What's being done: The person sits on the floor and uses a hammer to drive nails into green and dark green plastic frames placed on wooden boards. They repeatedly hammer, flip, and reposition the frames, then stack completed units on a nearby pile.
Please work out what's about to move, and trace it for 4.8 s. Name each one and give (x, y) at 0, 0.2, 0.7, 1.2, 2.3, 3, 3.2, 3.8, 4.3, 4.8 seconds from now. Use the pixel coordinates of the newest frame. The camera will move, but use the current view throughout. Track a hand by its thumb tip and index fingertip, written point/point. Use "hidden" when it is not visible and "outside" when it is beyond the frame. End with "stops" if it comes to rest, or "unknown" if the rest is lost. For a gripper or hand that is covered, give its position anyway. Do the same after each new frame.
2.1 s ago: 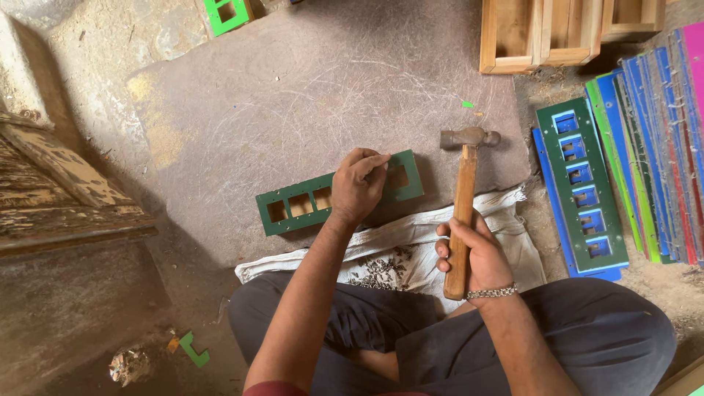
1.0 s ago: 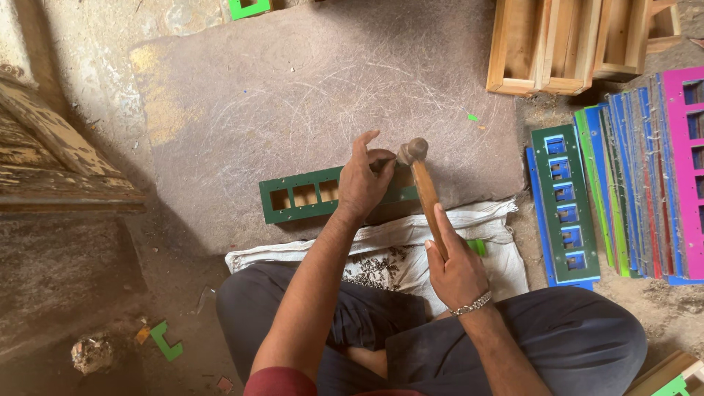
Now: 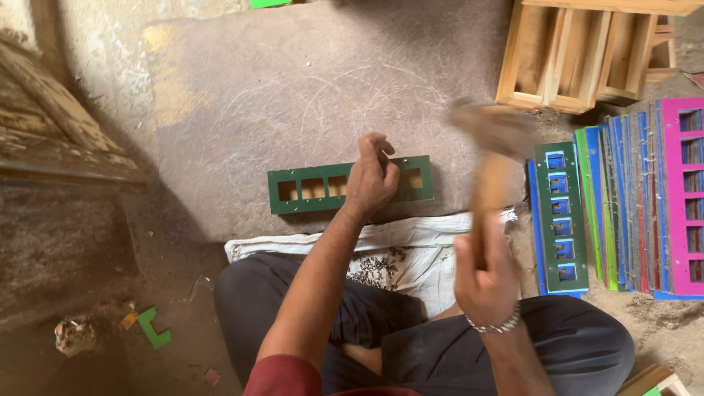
hammer with wooden handle: (488, 181) (524, 237) (449, 204) (432, 196) (495, 244) (502, 253) (504, 251) (508, 237) (505, 227) (494, 227)
wooden box with dark green frame: (350, 185) (351, 188) (354, 189) (352, 194) (389, 196) (396, 200) (396, 200) (400, 189) (404, 181) (398, 181)
left hand: (388, 164)/(380, 138) (387, 164)/(382, 143) (389, 166)/(384, 145) (393, 168)/(387, 147) (325, 234)/(320, 173) (389, 293)/(391, 290) (396, 294)/(400, 290) (318, 191)/(321, 185) (330, 176)/(331, 173) (332, 181)/(333, 176)
right hand: (459, 241)/(490, 214) (459, 249)/(491, 238) (430, 235)/(451, 207) (429, 245)/(443, 207) (479, 251)/(487, 239) (483, 260)/(486, 258) (486, 259)/(489, 257) (488, 249)/(492, 239) (500, 236)/(496, 226) (463, 262)/(502, 224)

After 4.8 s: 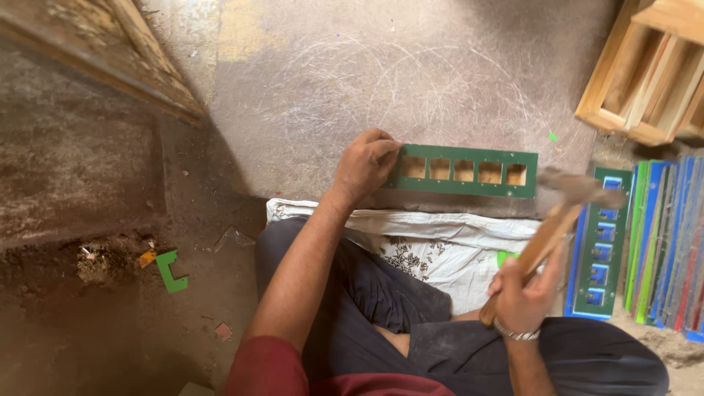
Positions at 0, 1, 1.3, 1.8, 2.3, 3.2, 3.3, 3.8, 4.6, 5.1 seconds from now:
hammer with wooden handle: (547, 236) (425, 183) (426, 187) (497, 211) (418, 184) (526, 240) (541, 253) (528, 253) (526, 255) (517, 267)
wooden box with dark green frame: (458, 171) (449, 175) (450, 175) (452, 175) (453, 176) (448, 181) (448, 182) (405, 133) (391, 159) (391, 159)
left hand: (395, 153)/(397, 149) (388, 151)/(374, 119) (389, 153)/(373, 115) (376, 153)/(370, 117) (375, 153)/(371, 119) (409, 203)/(409, 147) (405, 203)/(410, 148) (419, 211)/(426, 170) (440, 248)/(447, 222) (399, 282)/(398, 274)
right hand: (507, 263)/(554, 235) (419, 227)/(434, 188) (418, 226)/(434, 185) (432, 226)/(447, 201) (413, 218)/(423, 178) (496, 281)/(537, 254) (511, 283)/(552, 257) (504, 267)/(544, 242) (503, 268)/(544, 239) (498, 278)/(534, 252)

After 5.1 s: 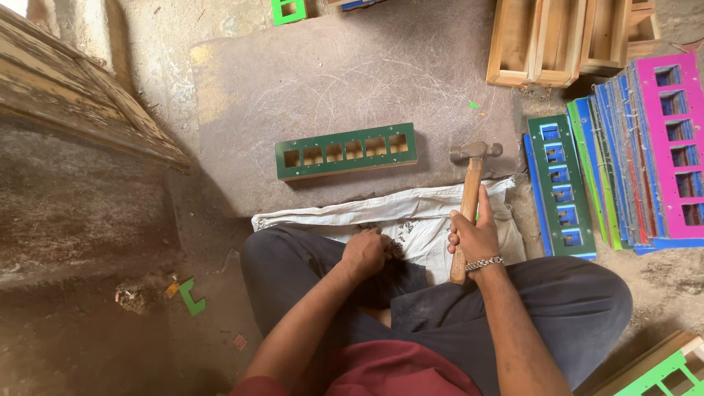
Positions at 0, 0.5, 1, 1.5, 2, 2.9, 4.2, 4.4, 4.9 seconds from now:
hammer with wooden handle: (469, 201) (469, 201) (471, 201) (472, 199) (393, 198) (467, 204) (466, 194) stops
wooden box with dark green frame: (345, 152) (345, 152) (348, 152) (354, 176) (355, 176) (342, 156) (345, 146) stops
left hand: (387, 254)/(385, 247) (389, 246)/(387, 246) (354, 170)/(346, 134) (362, 192)/(349, 168) (360, 190)/(348, 169) (386, 240)/(384, 242) (387, 122)/(389, 116) (387, 119)/(390, 115) (392, 123)/(391, 118)
right hand: (452, 214)/(482, 184) (452, 214)/(483, 185) (453, 212)/(484, 183) (454, 218)/(484, 186) (401, 238)/(403, 199) (453, 209)/(477, 182) (451, 202)/(474, 178) (450, 199)/(474, 176) (454, 192)/(470, 170)

